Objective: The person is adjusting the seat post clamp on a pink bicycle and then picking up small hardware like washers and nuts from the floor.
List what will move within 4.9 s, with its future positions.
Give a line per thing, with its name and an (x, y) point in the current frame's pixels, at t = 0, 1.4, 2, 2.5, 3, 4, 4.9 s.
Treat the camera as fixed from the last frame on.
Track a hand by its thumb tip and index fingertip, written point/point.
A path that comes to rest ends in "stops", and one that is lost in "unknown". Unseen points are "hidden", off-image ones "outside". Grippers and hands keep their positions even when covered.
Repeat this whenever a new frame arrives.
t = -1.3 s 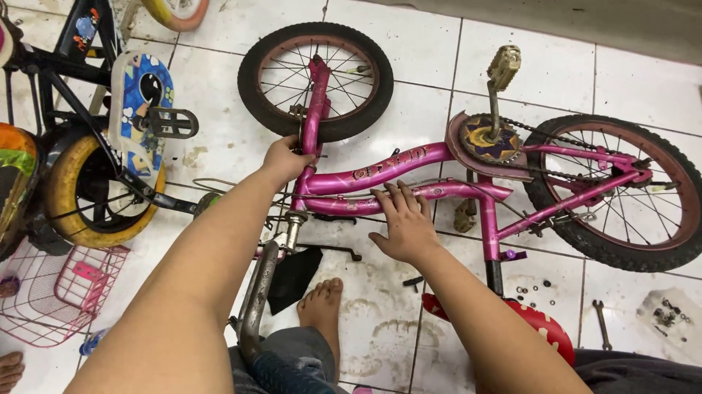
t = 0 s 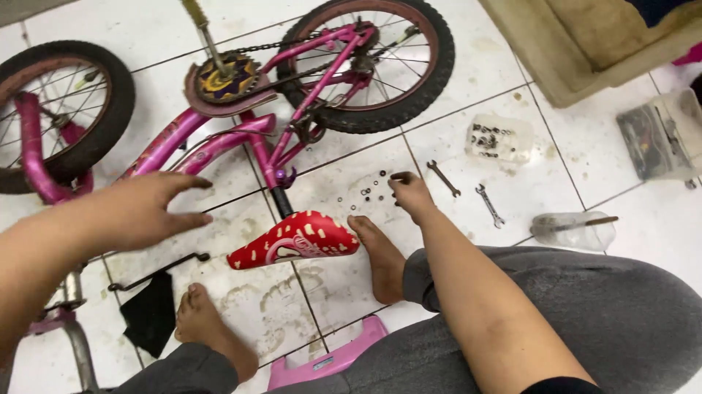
pink plastic stool: (327, 359) (327, 359) (365, 349) (367, 346) (362, 356) (362, 335) (362, 335)
left hand: (206, 222)/(205, 189) (347, 265)/(326, 204) (331, 378)/(336, 373) (332, 351)/(322, 351) (251, 301)/(238, 309) (251, 283)/(221, 291) (302, 249)/(282, 227)
right hand: (391, 182)/(391, 180) (393, 199)/(387, 189) (326, 216)/(330, 205) (356, 205)/(352, 202) (323, 239)/(314, 237) (350, 210)/(343, 192) (347, 208)/(341, 187)

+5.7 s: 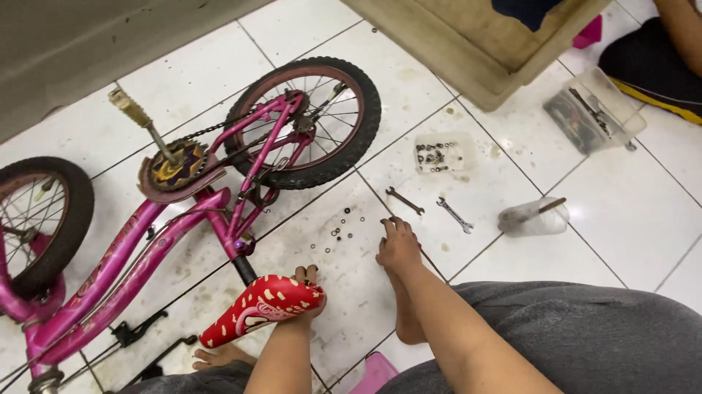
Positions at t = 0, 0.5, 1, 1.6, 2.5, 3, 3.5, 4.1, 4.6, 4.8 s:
silver open-end wrench: (454, 214) (454, 214) (454, 214) (461, 198) (423, 206) stops
small red-handled screwdriver: (419, 242) (415, 232) (400, 220) stops
left hand: (313, 290)/(313, 273) (322, 293)/(318, 253) (319, 297)/(320, 258) (329, 295)/(315, 259) (326, 293)/(318, 261) (315, 298)/(319, 265) (315, 304)/(319, 270) (311, 300)/(320, 268) (339, 295)/(333, 291) (331, 311)/(324, 314)
right hand: (386, 241)/(384, 224) (406, 251)/(409, 239) (390, 237)/(393, 226) (421, 224)/(437, 206) (377, 242)/(377, 229) (372, 237)/(366, 222) (375, 243)/(360, 226) (371, 241)/(356, 228) (363, 234)/(354, 231) (364, 230)/(357, 228)

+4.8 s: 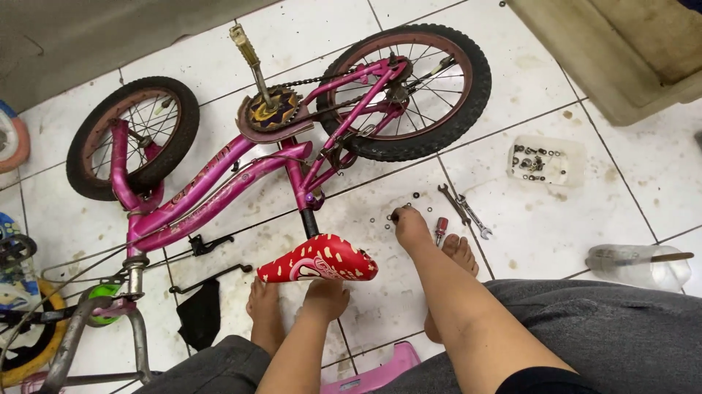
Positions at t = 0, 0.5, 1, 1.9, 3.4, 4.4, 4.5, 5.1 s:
dark open-end wrench: (453, 204) (453, 204) (453, 204) (426, 198) (436, 202) (430, 201) (429, 204) (429, 209)
silver open-end wrench: (474, 216) (474, 216) (474, 216) (437, 204) (447, 201) (437, 206) (436, 211) (435, 213)
small red-handled screwdriver: (441, 229) (441, 229) (441, 229) (441, 229) (441, 229) (441, 229) (412, 226) (415, 225)
left hand: (347, 290)/(341, 291) (323, 292)/(324, 281) (338, 280)/(330, 282) (330, 280)/(317, 278) (323, 289)/(323, 282) stops
right hand: (398, 220)/(392, 217) (395, 220)/(393, 215) (393, 220)/(400, 216) (419, 222)/(429, 207) (426, 217)/(433, 219) (405, 227)/(415, 217) (401, 239)/(408, 224) (418, 219)/(430, 217)

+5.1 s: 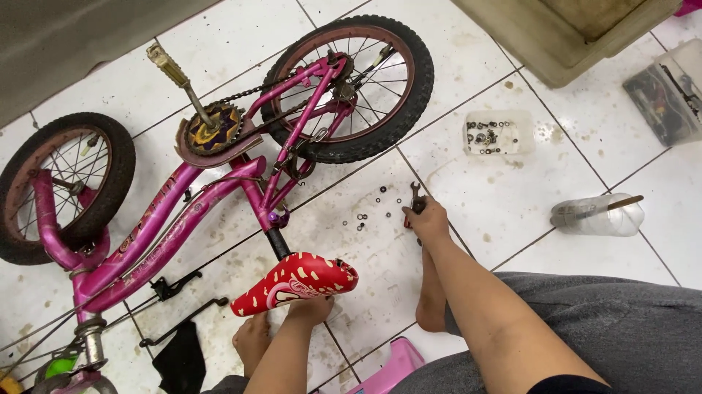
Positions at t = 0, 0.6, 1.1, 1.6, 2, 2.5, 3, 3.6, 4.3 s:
left hand: (329, 299)/(325, 289) (336, 291)/(327, 292) (337, 289)/(328, 292) (336, 289)/(326, 291) (336, 289)/(326, 286) (336, 289)/(326, 287) (337, 289)/(329, 284) (338, 292)/(329, 285) (314, 316)/(308, 307)
right hand: (405, 210)/(416, 206) (400, 219)/(412, 208) (399, 221)/(412, 207) (402, 220)/(410, 212) (403, 220)/(413, 209) (403, 221)/(412, 209) (405, 214)/(411, 204) (411, 209)/(414, 200) (430, 200)/(438, 194)

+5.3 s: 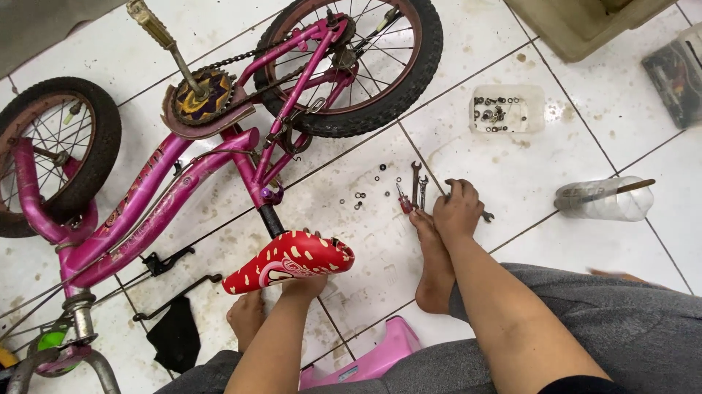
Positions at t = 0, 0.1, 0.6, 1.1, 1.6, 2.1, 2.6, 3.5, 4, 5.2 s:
shiny combination wrench: (476, 186) (463, 190) (453, 198) (455, 183) (402, 150) (211, 192) (148, 213) (72, 238) (59, 245) (3, 251)
dark gray wrench: (480, 213) (455, 197) (445, 202) (440, 200) (403, 171) hidden hidden hidden hidden hidden
pink child's bicycle: (190, 159) (190, 159) (190, 159) (190, 159) (190, 159) (190, 159) (190, 159) (203, 207) (197, 213) (191, 217)
left hand: (304, 296)/(301, 289) (304, 295)/(300, 288) (307, 289)/(305, 282) (315, 287)/(313, 280) (338, 256)/(335, 251) (303, 280)/(303, 275) outside (135, 235)/(123, 230) (101, 230)/(130, 234) (90, 226)/(126, 228)
right hand: (446, 198)/(448, 184) (455, 204)/(466, 188) (452, 210)/(461, 204) (452, 181)/(461, 184) (401, 144)/(401, 139) (233, 177)/(227, 151) (171, 221)/(171, 215) (128, 212)/(137, 201) (123, 225)/(117, 212) (84, 231)/(58, 222)

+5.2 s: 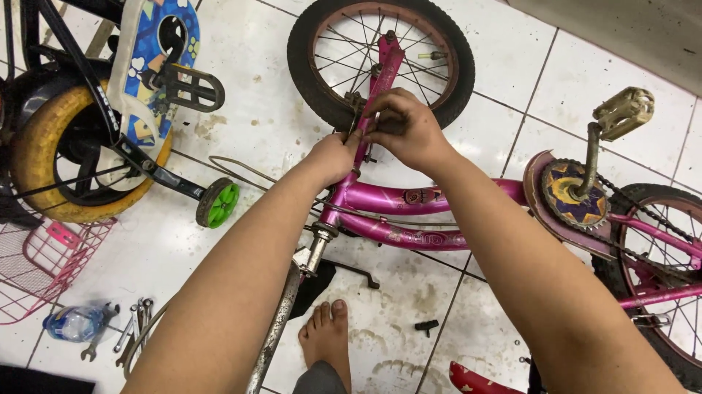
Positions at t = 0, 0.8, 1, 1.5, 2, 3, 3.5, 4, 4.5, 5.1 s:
shiny combination wrench: (371, 137) (368, 129) (372, 128) (362, 143) (357, 157) (375, 127) (373, 131) (378, 120) (375, 123) (373, 125)
left hand: (363, 136)/(359, 151) (365, 138)/(360, 150) (365, 138)/(361, 153) (360, 136)/(359, 152) (351, 133)/(350, 148) stops
right hand: (363, 140)/(364, 115) (363, 141)/(366, 112) (367, 133)/(373, 103) (360, 149)/(362, 128) (358, 159)/(355, 146) (377, 105)/(384, 96) (383, 109)/(387, 97) (370, 141)/(380, 120) (367, 141)/(378, 121) (367, 149)/(372, 129)

